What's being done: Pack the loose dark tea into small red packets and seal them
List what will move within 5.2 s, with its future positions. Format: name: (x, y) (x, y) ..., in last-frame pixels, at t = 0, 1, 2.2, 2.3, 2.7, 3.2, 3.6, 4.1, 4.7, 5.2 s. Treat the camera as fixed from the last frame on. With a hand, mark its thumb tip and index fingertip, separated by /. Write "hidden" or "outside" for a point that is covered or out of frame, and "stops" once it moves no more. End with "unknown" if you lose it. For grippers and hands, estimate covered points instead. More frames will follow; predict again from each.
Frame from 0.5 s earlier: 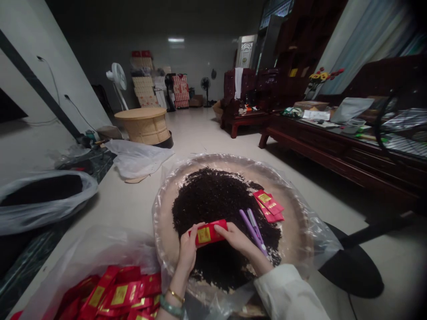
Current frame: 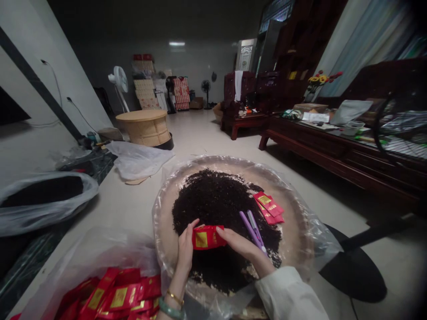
red tea packet with gold label: (208, 237) (193, 229) (191, 230) (191, 229) (195, 230) (204, 233) (202, 236) stops
handful of dark tea leaves: hidden hidden hidden hidden (228, 215) (225, 215) (211, 219) (206, 221) hidden hidden
left hand: (191, 223)/(197, 219) (198, 229)/(188, 219) (196, 228)/(186, 219) (196, 228)/(186, 219) (199, 230)/(190, 219) (207, 236)/(201, 221) (206, 237)/(201, 222) (204, 235)/(197, 221) stops
right hand: (216, 227)/(202, 236) (217, 257)/(212, 219) (205, 256)/(207, 250) (205, 248)/(208, 244) (224, 205)/(224, 206) (232, 199)/(224, 201) (224, 200)/(206, 204) (216, 210)/(202, 207) (209, 221)/(204, 219) (208, 232)/(206, 236)

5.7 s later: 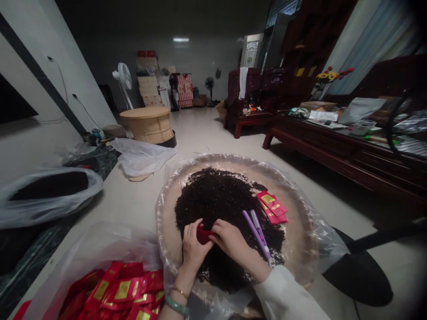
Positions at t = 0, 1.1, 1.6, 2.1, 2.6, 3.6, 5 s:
red tea packet with gold label: (204, 236) (214, 241) (212, 254) (208, 241) (209, 244) (211, 253) (208, 257)
purple heat sealer: (257, 233) (257, 233) (257, 233) (256, 229) (238, 225) (221, 229) (218, 233)
left hand: (208, 235)/(201, 220) (222, 256)/(217, 242) (218, 249)/(217, 245) (217, 244)/(213, 234) (219, 248)/(215, 237) (215, 236)/(217, 241) (222, 248)/(217, 242)
right hand: (209, 235)/(209, 239) (209, 222)/(218, 223) (204, 236)/(211, 240) (250, 226)/(255, 209) (237, 235)/(231, 220) (223, 234)/(217, 231) (221, 239)/(214, 234)

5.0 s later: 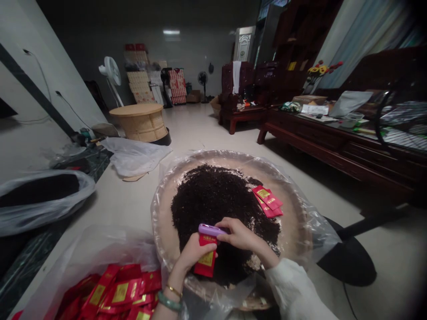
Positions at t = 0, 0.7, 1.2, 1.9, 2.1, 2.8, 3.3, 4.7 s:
red tea packet with gold label: (267, 198) (267, 198) (267, 198) (267, 198) (267, 198) (267, 198) (267, 198) (205, 235)
purple heat sealer: (215, 231) (216, 232) (216, 231) (215, 227) (230, 214) (247, 226) stops
left hand: (219, 246)/(215, 240) (204, 225)/(211, 227) (204, 225)/(212, 228) (201, 223)/(212, 229) (200, 223)/(212, 233) (198, 222)/(214, 232) (184, 220)/(199, 219) (207, 230)/(208, 231)
right hand: (218, 237)/(212, 231) (217, 237)/(212, 233) (217, 237)/(212, 234) (218, 233)/(213, 225) (232, 217)/(229, 208) (209, 223)/(209, 230) (179, 239)/(174, 211) (214, 225)/(208, 219)

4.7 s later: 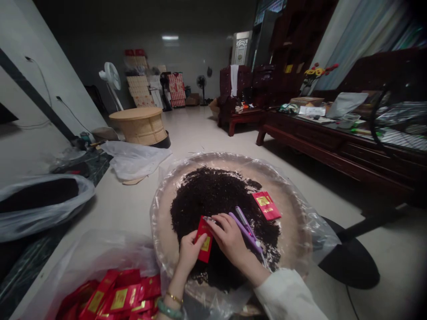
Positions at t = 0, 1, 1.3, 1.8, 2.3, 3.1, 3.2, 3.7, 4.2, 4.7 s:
red tea packet with gold label: (204, 239) (207, 242) (211, 243) (214, 241) (217, 237) (206, 231) (206, 231) (202, 229) (199, 229) (197, 229)
purple heat sealer: (246, 229) (246, 229) (246, 229) (246, 229) (246, 229) (260, 211) (261, 216) stops
left hand: (206, 234)/(208, 234) (206, 234)/(210, 234) (209, 237)/(212, 242) (206, 232)/(211, 236) (210, 242)/(216, 224) (206, 233)/(202, 219) (206, 232)/(202, 219) (203, 229)/(199, 218) (201, 228)/(196, 218) (199, 228)/(194, 218)
right hand: (213, 228)/(207, 222) (216, 235)/(214, 240) (213, 248)/(216, 257) (212, 241)/(210, 251) (217, 223)/(201, 235) (250, 207)/(253, 192) (243, 197)/(244, 188) (216, 193)/(217, 184) (211, 197)/(217, 182) (211, 216)/(208, 202)

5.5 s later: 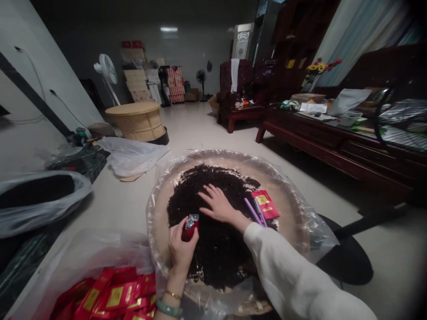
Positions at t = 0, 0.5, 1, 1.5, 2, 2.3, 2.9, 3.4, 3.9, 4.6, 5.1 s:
red tea packet with gold label: (190, 228) (181, 227) (182, 228) (184, 227) (194, 228) (196, 229) (197, 232) (196, 230) (204, 225) (192, 232) (187, 231)
handful of dark tea leaves: hidden hidden hidden hidden (227, 204) (223, 207) (203, 216) (198, 219) hidden hidden hidden
left hand: (193, 227)/(187, 218) (185, 226)/(176, 218) (186, 226)/(177, 218) (189, 226)/(180, 217) (198, 229)/(191, 218) (200, 230)/(195, 219) (201, 232)/(195, 219) (201, 230)/(192, 216) (207, 236)/(203, 228) (197, 231)/(187, 218) (193, 229)/(181, 218)
right hand: (200, 209)/(198, 193) (193, 253)/(185, 226) (207, 272)/(203, 259) (202, 211)/(205, 209) (230, 192)/(225, 193) (228, 195)/(224, 194) (215, 195)/(197, 203) (201, 219)/(196, 212) (210, 215)/(210, 219) (216, 234)/(216, 205) (205, 249)/(196, 224)

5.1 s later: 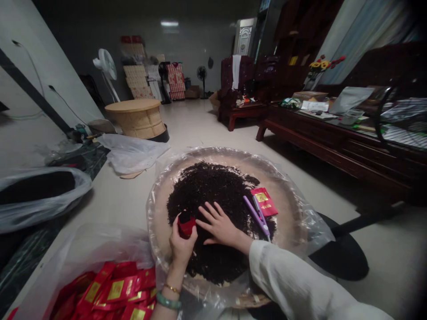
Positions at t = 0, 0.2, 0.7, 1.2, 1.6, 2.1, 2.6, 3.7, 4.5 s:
red tea packet with gold label: (186, 228) (186, 226) (187, 226) (195, 227) (196, 226) (196, 227) (197, 227) (205, 234) (203, 231)
handful of dark tea leaves: hidden hidden hidden (213, 202) (201, 212) hidden hidden hidden hidden
left hand: (192, 226)/(180, 214) (192, 225)/(180, 215) (192, 225)/(181, 214) (199, 228)/(192, 212) (199, 229)/(191, 212) (200, 228)/(191, 212) (202, 230)/(192, 213) (216, 243)/(210, 233) (212, 239)/(207, 232)
right hand: (204, 245)/(195, 221) (199, 247)/(197, 235) (195, 235)/(200, 233) (214, 186)/(212, 199) (210, 190)/(198, 201) (200, 220)/(198, 218) (198, 231)/(197, 226) (209, 239)/(210, 233) (211, 212)/(211, 208)

